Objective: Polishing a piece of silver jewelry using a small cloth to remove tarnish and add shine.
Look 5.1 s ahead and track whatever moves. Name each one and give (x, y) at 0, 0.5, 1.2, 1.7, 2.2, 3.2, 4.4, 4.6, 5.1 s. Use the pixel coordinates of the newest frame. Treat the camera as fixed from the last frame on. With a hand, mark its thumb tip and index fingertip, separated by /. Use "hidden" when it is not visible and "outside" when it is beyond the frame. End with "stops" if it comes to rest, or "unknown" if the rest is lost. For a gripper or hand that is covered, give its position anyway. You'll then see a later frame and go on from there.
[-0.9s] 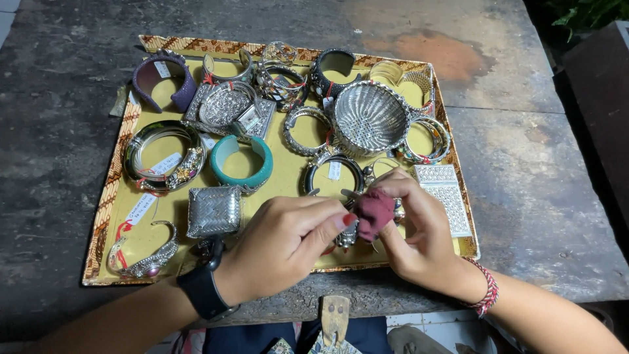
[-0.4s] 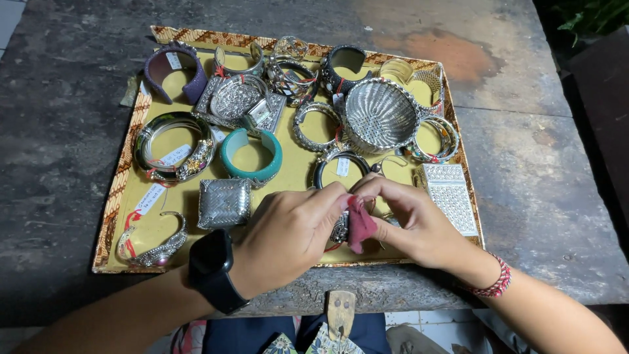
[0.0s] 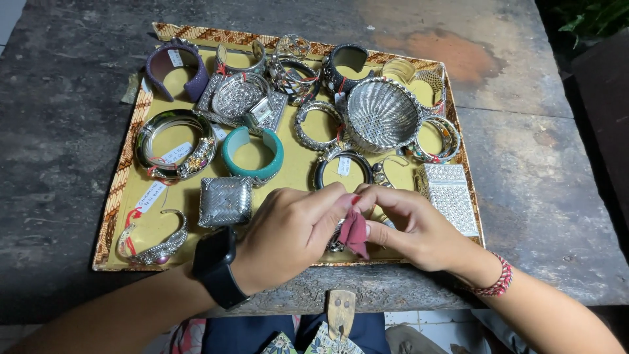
ornate silver bracelet: (337, 239) (339, 242) (329, 216) (343, 215) (350, 193) (346, 187) (359, 192) (356, 188) (360, 201)
maroon polishing cloth: (355, 233) (359, 233) (377, 201) (366, 220) (376, 192) (382, 188) (388, 203) (384, 204) (382, 205)
left hand: (348, 202)/(333, 218) (348, 206)/(329, 224) (313, 166)/(320, 203) (338, 185)/(329, 211) (360, 211)/(370, 167) (360, 205)/(361, 165) (364, 210)/(368, 167) (360, 205)/(366, 164) (359, 216)/(371, 178)
right hand: (360, 227)/(358, 234) (365, 227)/(358, 230) (387, 202)/(366, 199) (368, 229)/(365, 211) (376, 199)/(368, 195) (383, 199)/(378, 179) (390, 193)/(387, 208) (390, 195)/(379, 206) (383, 198)/(384, 213)

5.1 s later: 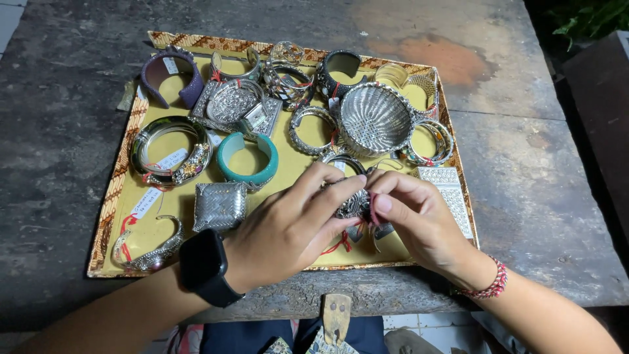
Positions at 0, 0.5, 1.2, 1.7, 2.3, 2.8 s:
ornate silver bracelet: (353, 204) (352, 204) (333, 173) (336, 179) (329, 185) (331, 187)
maroon polishing cloth: (374, 207) (371, 199) (368, 181) (387, 147) (351, 185) (364, 183)
left hand: (352, 218)/(362, 181) (349, 217)/(358, 180) (332, 192)/(334, 155) (337, 197)/(336, 163) (338, 205)/(332, 167) (342, 205)/(331, 171)
right hand: (376, 200)/(377, 216) (369, 202)/(361, 197) (383, 165)/(348, 166) (406, 144)/(373, 135) (365, 184)/(356, 167) (374, 179)/(364, 166)

